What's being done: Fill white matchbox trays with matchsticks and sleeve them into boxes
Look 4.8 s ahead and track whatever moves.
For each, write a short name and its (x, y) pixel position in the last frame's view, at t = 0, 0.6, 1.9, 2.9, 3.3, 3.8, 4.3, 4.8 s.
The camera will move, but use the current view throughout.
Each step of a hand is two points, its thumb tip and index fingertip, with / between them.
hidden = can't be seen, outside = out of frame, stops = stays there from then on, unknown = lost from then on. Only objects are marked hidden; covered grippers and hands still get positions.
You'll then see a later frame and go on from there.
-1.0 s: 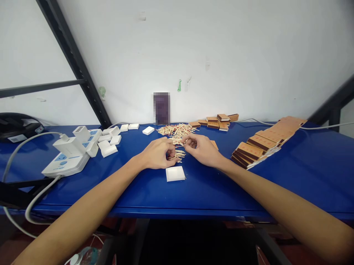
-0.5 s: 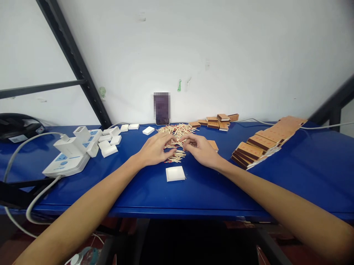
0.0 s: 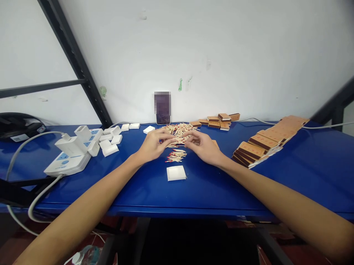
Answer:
left hand: (175, 140)/(177, 140) (181, 145)/(181, 145) (171, 146)/(171, 146) (177, 136)/(176, 140) (179, 134)/(178, 139) (180, 146)/(181, 140) (176, 146)/(188, 145) (175, 145)/(183, 146)
right hand: (184, 144)/(181, 140) (179, 146)/(178, 148) (180, 150)/(174, 150) (178, 142)/(177, 144) (177, 140)/(175, 141) (181, 149)/(181, 153) (181, 147)/(184, 151) (179, 147)/(177, 147)

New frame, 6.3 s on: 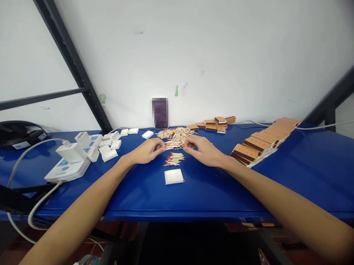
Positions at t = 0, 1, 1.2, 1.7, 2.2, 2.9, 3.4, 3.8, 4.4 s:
left hand: (166, 150)/(164, 153) (175, 163)/(174, 156) (175, 160)/(173, 157) (169, 147)/(168, 151) (168, 143)/(165, 150) (163, 149)/(159, 155) (167, 150)/(170, 153) (165, 154)/(168, 157) (161, 159)/(163, 161)
right hand: (184, 148)/(187, 151) (177, 162)/(176, 158) (175, 158)/(175, 156) (178, 156)/(176, 156) (176, 159)/(174, 160) (177, 160)/(174, 160) (177, 160)/(174, 161) (177, 159)/(175, 161) (178, 162)/(177, 164)

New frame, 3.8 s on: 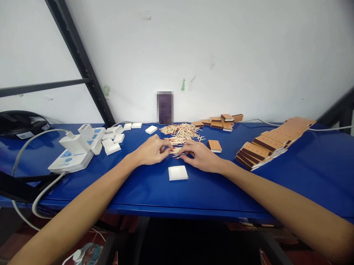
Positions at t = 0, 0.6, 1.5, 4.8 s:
left hand: (169, 150)/(172, 153) (165, 155)/(166, 156) (167, 154)/(168, 154) (174, 130)/(168, 129)

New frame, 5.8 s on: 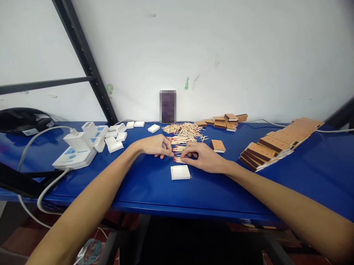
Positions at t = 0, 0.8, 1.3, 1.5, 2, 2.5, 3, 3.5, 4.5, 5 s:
left hand: (174, 157)/(169, 157) (176, 156)/(167, 158) (175, 157)/(167, 159) (176, 157)/(167, 159) (175, 160)/(167, 159) (175, 158)/(166, 158) (175, 155)/(165, 157) (175, 156)/(165, 157) (176, 154)/(165, 156) (176, 152)/(164, 150)
right hand: (182, 159)/(181, 160) (180, 159)/(183, 156) (180, 156)/(183, 155) (180, 156)/(183, 155) (180, 158)/(183, 156) (179, 160)/(183, 156) (180, 158)/(183, 156) (181, 155)/(183, 154) (181, 153)/(182, 154) (183, 151)/(180, 154)

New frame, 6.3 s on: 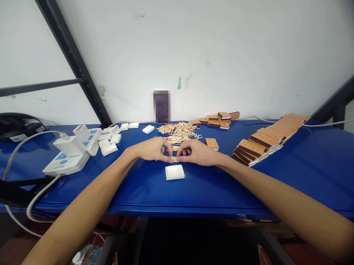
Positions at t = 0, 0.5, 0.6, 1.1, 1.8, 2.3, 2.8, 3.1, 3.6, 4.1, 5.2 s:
bunch of red-tipped matchsticks: (174, 158) (174, 156) (174, 155) (175, 154) (175, 166) (174, 169) (175, 170) (176, 171) stops
left hand: (174, 163)/(170, 159) (170, 159)/(169, 159) (169, 158)/(167, 159) (169, 159)/(166, 160) (172, 172)/(165, 172) (170, 177)/(168, 177) (173, 175)/(175, 167) (171, 173)/(171, 164) (155, 137)/(159, 138) (166, 147)/(170, 149) (171, 159)/(164, 158)
right hand: (176, 160)/(177, 159) (175, 157)/(178, 159) (175, 157)/(178, 158) (175, 157)/(178, 158) (178, 168)/(183, 172) (175, 172)/(183, 177) (180, 170)/(182, 174) (182, 169)/(185, 174) (180, 150)/(175, 147) (178, 152)/(176, 153) (180, 160)/(182, 162)

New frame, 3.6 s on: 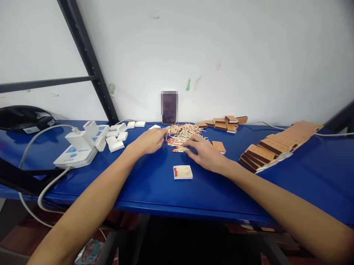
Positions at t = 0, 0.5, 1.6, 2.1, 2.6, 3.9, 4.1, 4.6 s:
small bunch of loose matchsticks: (179, 149) (180, 149) (182, 153) (181, 154) (182, 154) (181, 156) stops
left hand: (162, 136)/(165, 138) (173, 147)/(176, 149) (177, 159)/(170, 157) (176, 159)/(170, 158) (181, 159)/(170, 157) (177, 153)/(168, 155) (178, 154)/(169, 156) (180, 151)/(168, 155)
right hand: (186, 150)/(181, 147) (184, 152)/(181, 153) (186, 160)/(187, 162) (184, 160)/(186, 163) (183, 161)/(184, 163) (184, 158)/(183, 161) (189, 155)/(186, 158) (188, 157)/(183, 158)

